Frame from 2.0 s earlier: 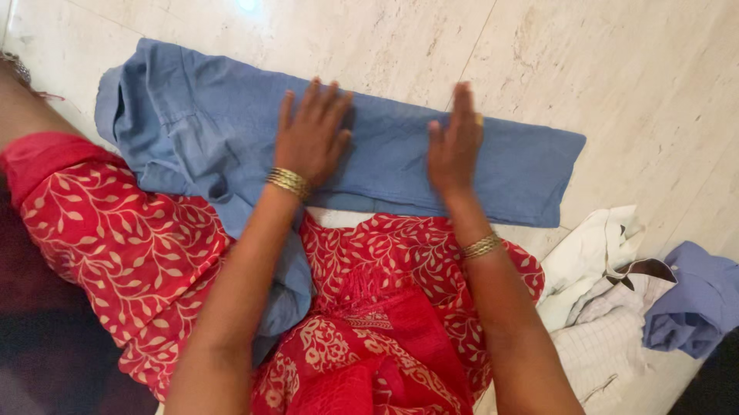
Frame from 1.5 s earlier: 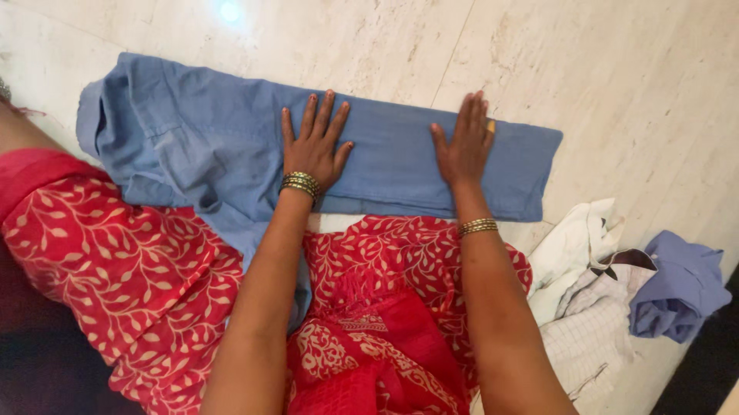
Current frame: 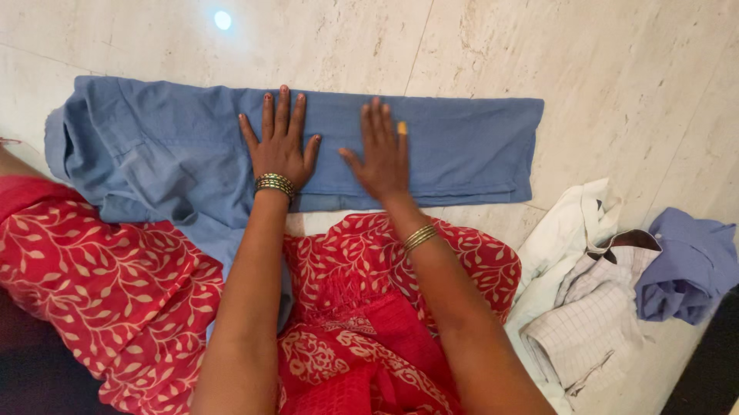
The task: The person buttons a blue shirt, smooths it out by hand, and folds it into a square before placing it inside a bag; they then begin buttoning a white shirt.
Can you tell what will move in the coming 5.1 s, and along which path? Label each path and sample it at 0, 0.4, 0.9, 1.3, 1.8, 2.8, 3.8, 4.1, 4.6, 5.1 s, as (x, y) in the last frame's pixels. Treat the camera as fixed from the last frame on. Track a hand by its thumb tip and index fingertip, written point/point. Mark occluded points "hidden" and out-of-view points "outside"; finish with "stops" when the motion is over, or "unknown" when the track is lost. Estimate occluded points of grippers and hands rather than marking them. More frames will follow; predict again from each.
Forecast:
blue button-up shirt: (306, 150) (303, 155) (279, 156) (274, 161) (276, 174) (301, 138) (307, 143) stops
left hand: (317, 138)/(299, 96) (319, 138)/(300, 95) (112, 228)/(105, 200) (243, 336)/(223, 314) outside/(306, 381) (161, 153)/(162, 147) (179, 140)/(165, 141) (175, 139)/(162, 142) (175, 141)/(158, 142) (172, 118)/(156, 119)
right hand: (341, 149)/(370, 107) (469, 122)/(510, 100) (457, 114)/(478, 85) (304, 285)/(304, 250) (378, 317)/(344, 309) (562, 195)/(558, 184) (508, 133)/(521, 112) (507, 124)/(515, 115) (486, 131)/(500, 122) (495, 129)/(502, 127)

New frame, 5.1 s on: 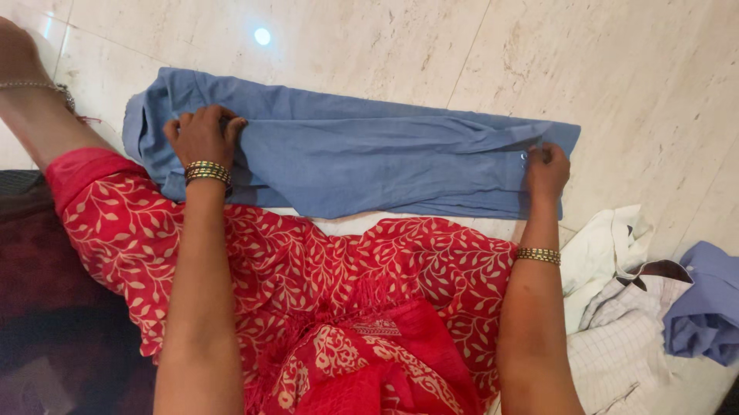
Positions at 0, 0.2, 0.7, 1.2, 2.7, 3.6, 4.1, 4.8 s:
left hand: (243, 119)/(230, 119) (301, 160)/(305, 150) (324, 161)/(311, 124) (313, 138)/(305, 111) (357, 174)/(345, 131) stops
right hand: (533, 149)/(540, 147) (543, 140)/(550, 138) (565, 138)/(559, 131) (523, 143)/(534, 139) (547, 138)/(562, 122) (514, 156)/(524, 162) (515, 173)/(528, 172) (387, 158)/(412, 122)

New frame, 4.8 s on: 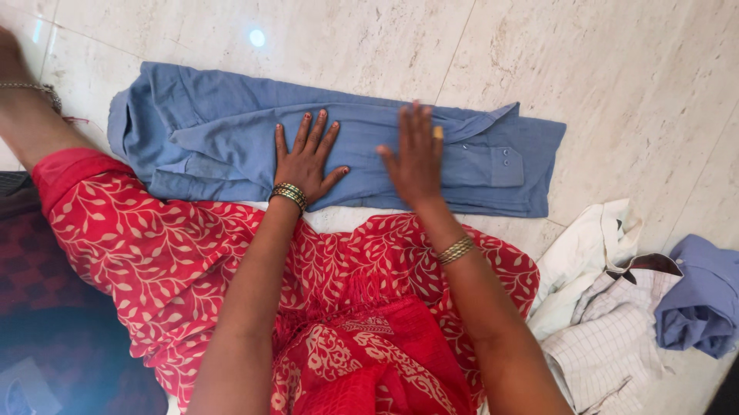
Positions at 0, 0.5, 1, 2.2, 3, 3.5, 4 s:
blue button-up shirt: (346, 148) (348, 148) (348, 140) (357, 131) (347, 135) (349, 133) (329, 128)
left hand: (349, 169)/(335, 123) (347, 166)/(338, 121) (352, 160)/(340, 115) (360, 141)/(348, 94) (354, 141)/(342, 94) (355, 140)/(343, 95) (385, 101)/(423, 97)
right hand: (381, 148)/(406, 111) (407, 129)/(440, 98) (446, 109)/(482, 80) (451, 98)/(485, 67) (441, 119)/(478, 82) (540, 151)/(563, 157) (490, 161)/(499, 128)

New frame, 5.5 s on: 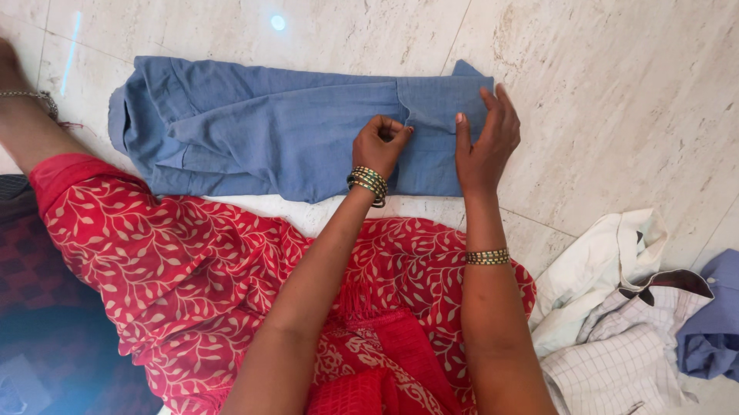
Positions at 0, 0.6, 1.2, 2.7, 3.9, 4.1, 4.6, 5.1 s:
blue button-up shirt: (312, 133) (308, 133) (306, 135) (377, 147) (329, 142) (309, 147) (312, 142) (318, 136)
left hand: (410, 130)/(399, 133) (397, 136)/(394, 138) (399, 144)/(391, 149) (415, 116)/(418, 119) (262, 137)/(269, 140) (271, 141)/(267, 139) (269, 142)/(273, 138) (273, 139)/(272, 132)
right hand: (456, 117)/(490, 88) (443, 156)/(434, 152) (485, 129)/(502, 121) (485, 167)/(509, 152) (268, 198)/(283, 148) (300, 165)/(301, 126) (291, 101)/(296, 81) (285, 104)/(287, 76)

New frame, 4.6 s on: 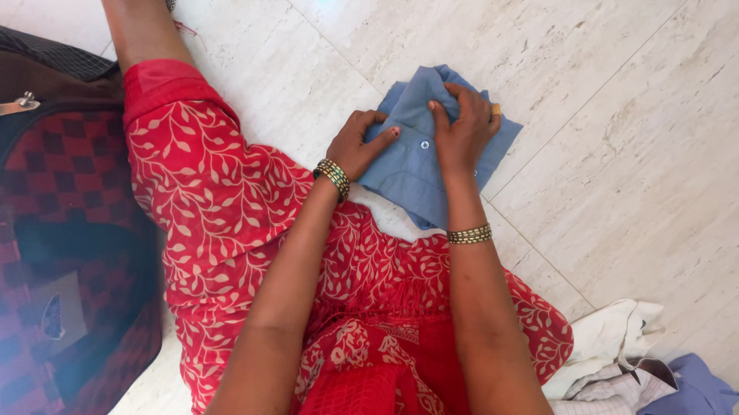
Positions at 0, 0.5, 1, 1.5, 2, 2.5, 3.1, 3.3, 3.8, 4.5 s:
blue button-up shirt: (430, 150) (438, 146) (440, 138) (436, 167) (427, 229) (425, 182) (421, 200) (420, 209) (438, 232) (417, 259)
left hand: (392, 132)/(386, 126) (399, 132)/(390, 121) (395, 136)/(386, 127) (390, 175)/(382, 169) (364, 206)/(351, 175) (426, 158)/(434, 121) (403, 172)/(386, 126) (362, 194)/(334, 168) (422, 252)/(420, 240) outside
right hand: (432, 105)/(446, 89) (422, 103)/(437, 79) (411, 126)/(457, 94) (390, 215)/(414, 181) (472, 183)/(490, 162) (429, 153)/(466, 123) (427, 191)/(464, 159) (409, 258)/(448, 229) (465, 249)/(451, 229) (442, 247)/(464, 215)

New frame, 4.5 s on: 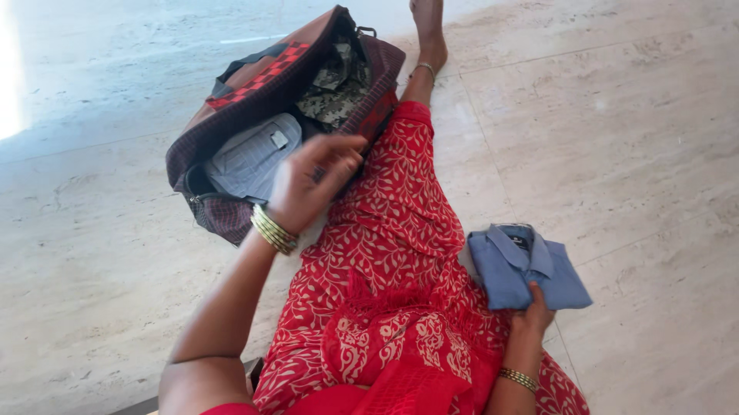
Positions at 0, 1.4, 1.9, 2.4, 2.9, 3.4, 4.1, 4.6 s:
blue button-up shirt: (525, 267) (235, 104) (286, 95) (308, 71) (346, 78) stops
red and maroon checkered duffel bag: (283, 121) (310, 96) (290, 89) (328, 104) stops
plain white shirt: outside outside outside outside outside outside outside (515, 396)
left hand: (349, 164)/(357, 141) (159, 27)/(151, 17) (181, 34)/(174, 23) (319, 131)/(299, 69) (426, 151)/(444, 94) (470, 380)/(493, 361) (477, 366)/(495, 347) (585, 340)/(593, 338)
right hand: (530, 280)/(551, 270) (278, 84)/(272, 54) (313, 70)/(327, 40) (310, 86)/(317, 48) (497, 189)/(515, 171) outside outside outside

